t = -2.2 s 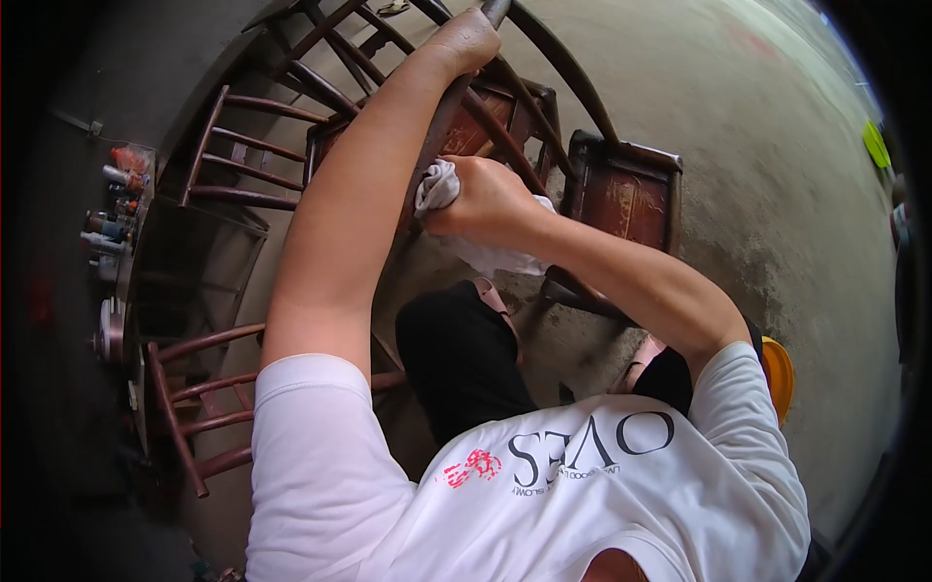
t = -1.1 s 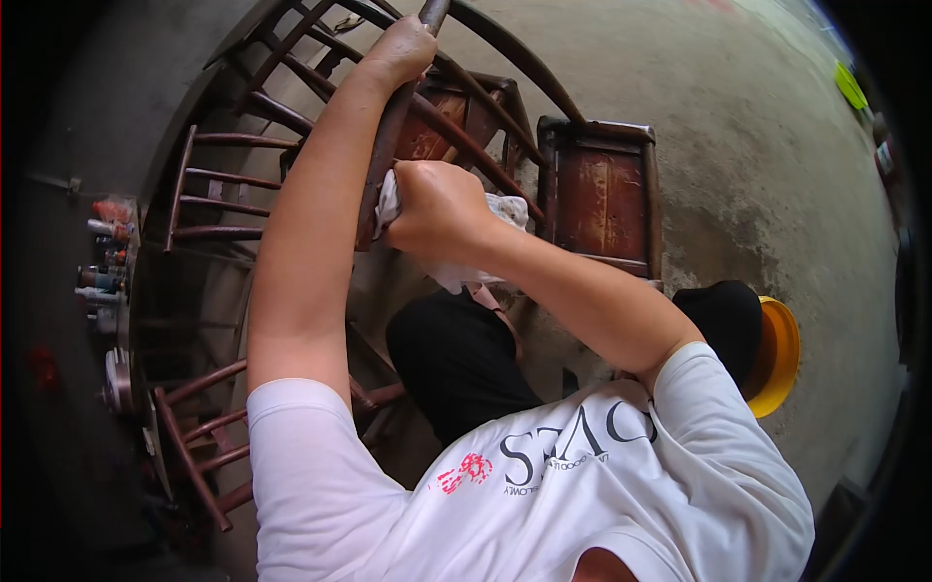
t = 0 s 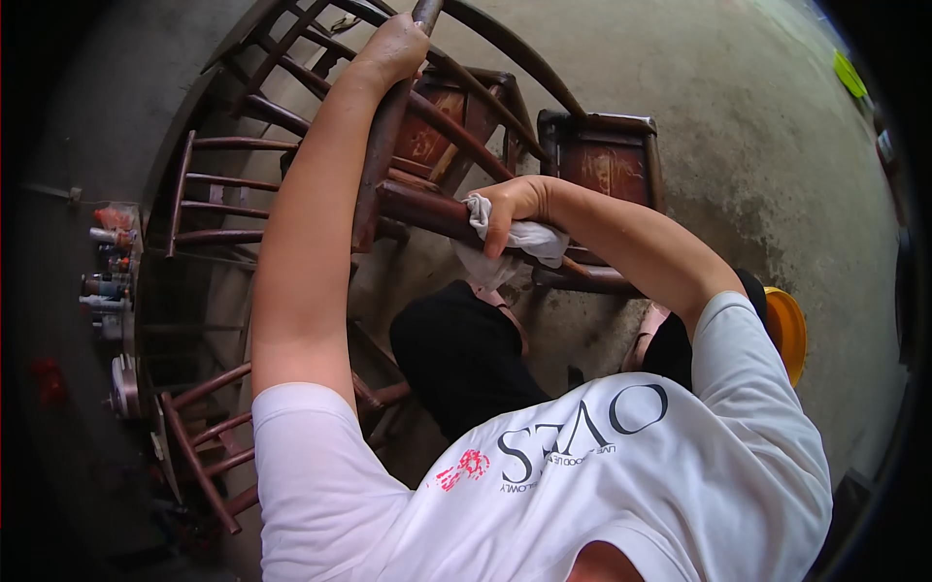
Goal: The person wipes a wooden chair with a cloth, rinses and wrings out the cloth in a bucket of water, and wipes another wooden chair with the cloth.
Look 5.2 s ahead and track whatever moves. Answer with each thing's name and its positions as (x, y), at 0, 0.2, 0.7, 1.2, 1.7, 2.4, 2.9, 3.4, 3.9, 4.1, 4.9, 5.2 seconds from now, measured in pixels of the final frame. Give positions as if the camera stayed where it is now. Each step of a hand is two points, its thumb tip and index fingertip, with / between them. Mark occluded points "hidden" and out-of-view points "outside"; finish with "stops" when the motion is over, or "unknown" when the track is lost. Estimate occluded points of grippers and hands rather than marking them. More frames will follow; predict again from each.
white cloth: (507, 236) (504, 242) (463, 217) (430, 210) (453, 228) (478, 233) (512, 236) (530, 251) (529, 257) (544, 262) (581, 268) (583, 269)
right hand: (494, 260)/(475, 254) (477, 259)/(471, 235) (432, 223)/(434, 185) (430, 244)/(434, 213) (441, 247)/(424, 220) (474, 252)/(466, 221) (485, 256)/(499, 212) (507, 273)/(495, 250) (517, 276)/(513, 246) (528, 281)/(515, 262) (552, 274)/(562, 251) (568, 273)/(573, 253)

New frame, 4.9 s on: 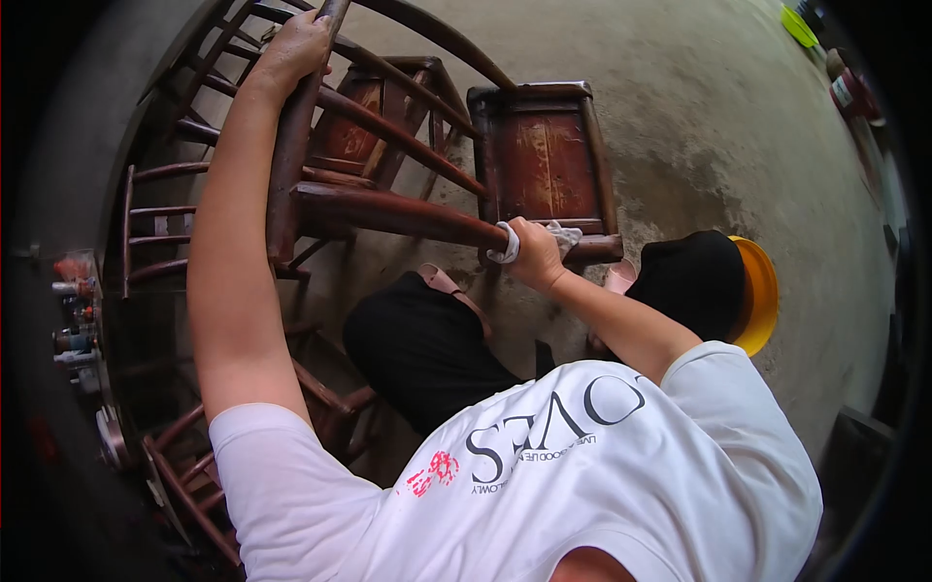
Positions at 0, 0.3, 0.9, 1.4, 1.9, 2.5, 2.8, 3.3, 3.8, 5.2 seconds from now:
white cloth: (527, 242) (529, 242) (554, 171) (526, 216) (494, 150) (493, 171) (506, 211) (510, 207) (482, 181) (459, 158)
left hand: (326, 14)/(328, 16) (325, 18)/(325, 16) (332, 15)/(333, 20) (334, 18)/(337, 25) (327, 15)/(330, 22) (327, 22)/(326, 20) (266, 52)/(289, 49) (437, 232)/(446, 232) (438, 188)/(451, 185) (463, 154)/(476, 153)
right hand: (498, 252)/(505, 227) (514, 249)/(516, 227) (540, 196)/(536, 177) (538, 237)/(527, 222) (490, 172)/(470, 154) (508, 209)/(490, 196) (518, 223)/(490, 211) (516, 210)/(488, 206) (505, 124)/(456, 171) unknown

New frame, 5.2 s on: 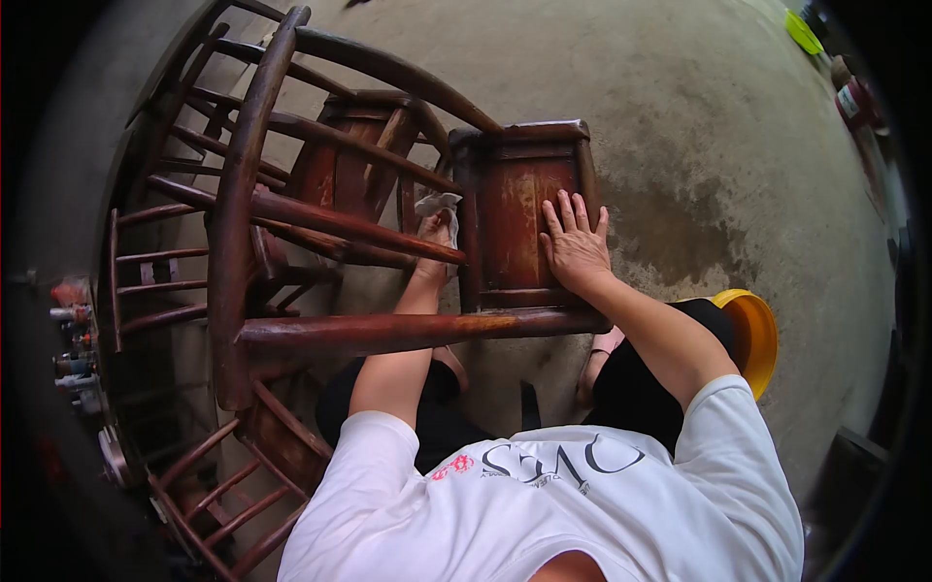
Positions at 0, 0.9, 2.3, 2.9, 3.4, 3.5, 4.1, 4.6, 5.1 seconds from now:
white cloth: (440, 212) (453, 183) (465, 212) (446, 280) (466, 262) (464, 262) (455, 305) (453, 275) (467, 266)
left hand: (444, 208)/(458, 205) (450, 179)/(461, 168) (473, 200)/(474, 206) (451, 277)/(457, 274) (483, 250)/(478, 261) (478, 255)/(472, 265) (470, 310)/(465, 304) (455, 262)/(463, 280) (474, 269)/(463, 277)

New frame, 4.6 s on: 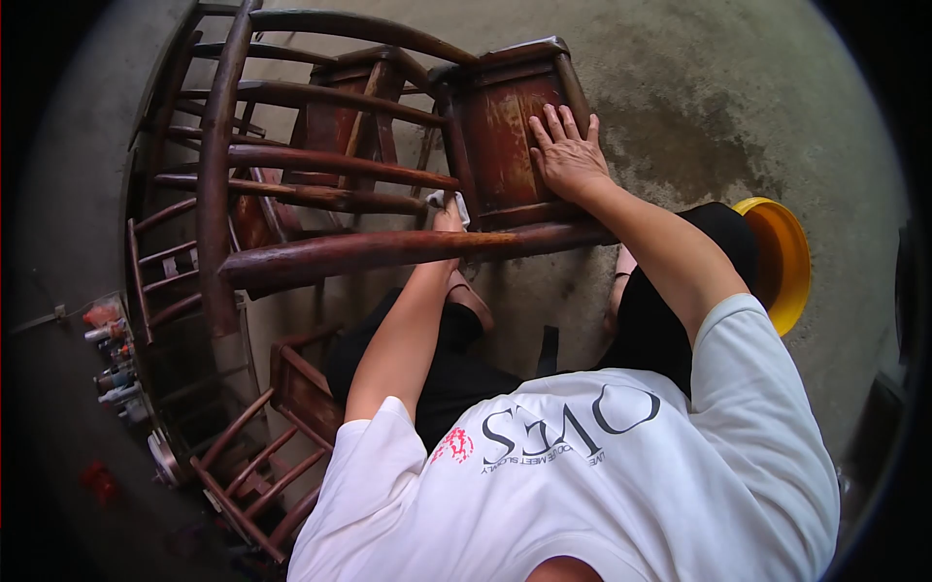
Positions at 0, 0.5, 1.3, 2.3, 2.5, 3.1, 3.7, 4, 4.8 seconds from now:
white cloth: (453, 205) (466, 195) (464, 192) (452, 224) (469, 271) (475, 268) (469, 217) stops
left hand: (451, 191)/(466, 210) (471, 196)/(464, 207) (467, 191)/(466, 208) (452, 216)/(467, 218) (469, 252)/(474, 245) (467, 227)/(456, 225) (493, 267)/(500, 230) (495, 255)/(495, 231) (495, 262)/(483, 231)

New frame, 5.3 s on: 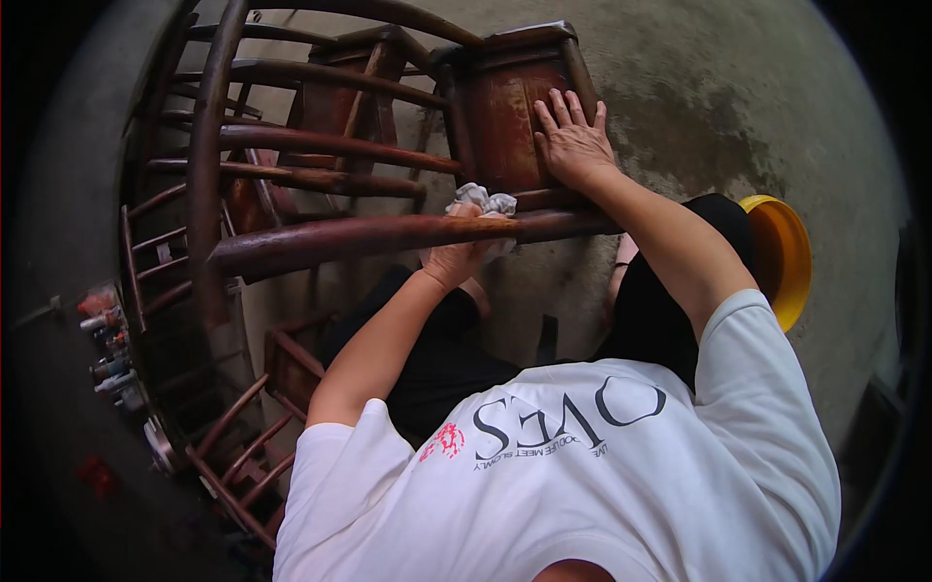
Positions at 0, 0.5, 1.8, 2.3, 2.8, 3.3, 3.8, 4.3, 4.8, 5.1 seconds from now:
white cloth: (485, 205) (478, 199) (451, 199) (462, 212) (467, 208) (463, 207) (457, 287) (552, 289) (538, 203) (582, 207)
left hand: (493, 234)/(502, 218) (495, 211)/(450, 187) (444, 200)/(450, 197) (464, 211)/(453, 206) (455, 204)/(456, 203) (452, 192)/(453, 193) (426, 264)/(460, 258) (482, 231)/(544, 241) (387, 210)/(394, 193) (404, 209)/(403, 212)

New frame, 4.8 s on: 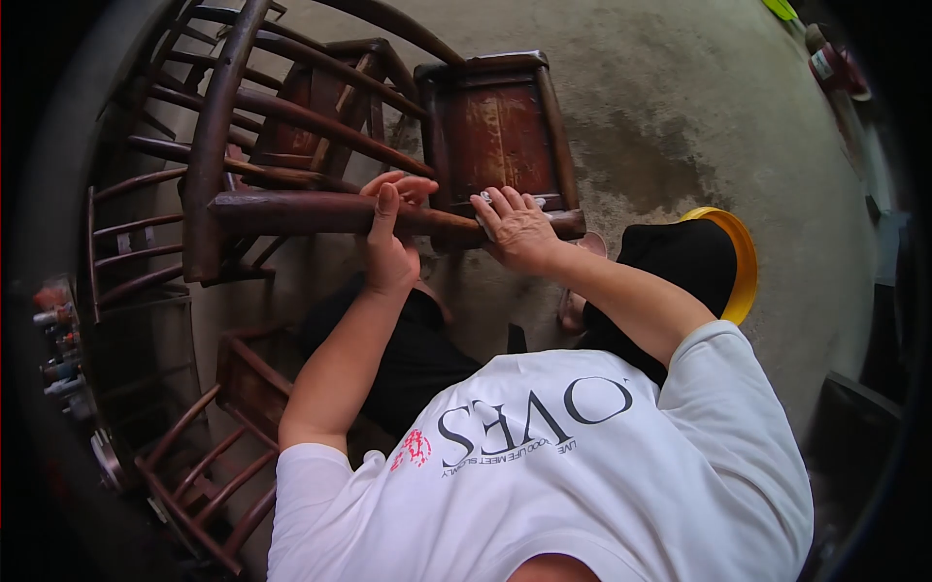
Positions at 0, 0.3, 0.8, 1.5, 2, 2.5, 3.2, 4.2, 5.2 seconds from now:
white cloth: (510, 204) (549, 210) (483, 229) (450, 246) (529, 223) (518, 120) (454, 98) (403, 82) (409, 68)
left hand: (387, 185)/(390, 175) (400, 188)/(399, 191) (366, 194)/(364, 195) (367, 194)/(368, 198) (348, 208)/(353, 212) stops
right hand: (493, 244)/(478, 201) (542, 237)/(525, 202) (481, 252)/(459, 213) (465, 287)/(454, 278) (530, 219)/(514, 190) (506, 129)/(505, 89) (447, 130)/(424, 96) (409, 92)/(406, 88) (408, 81)/(412, 70)

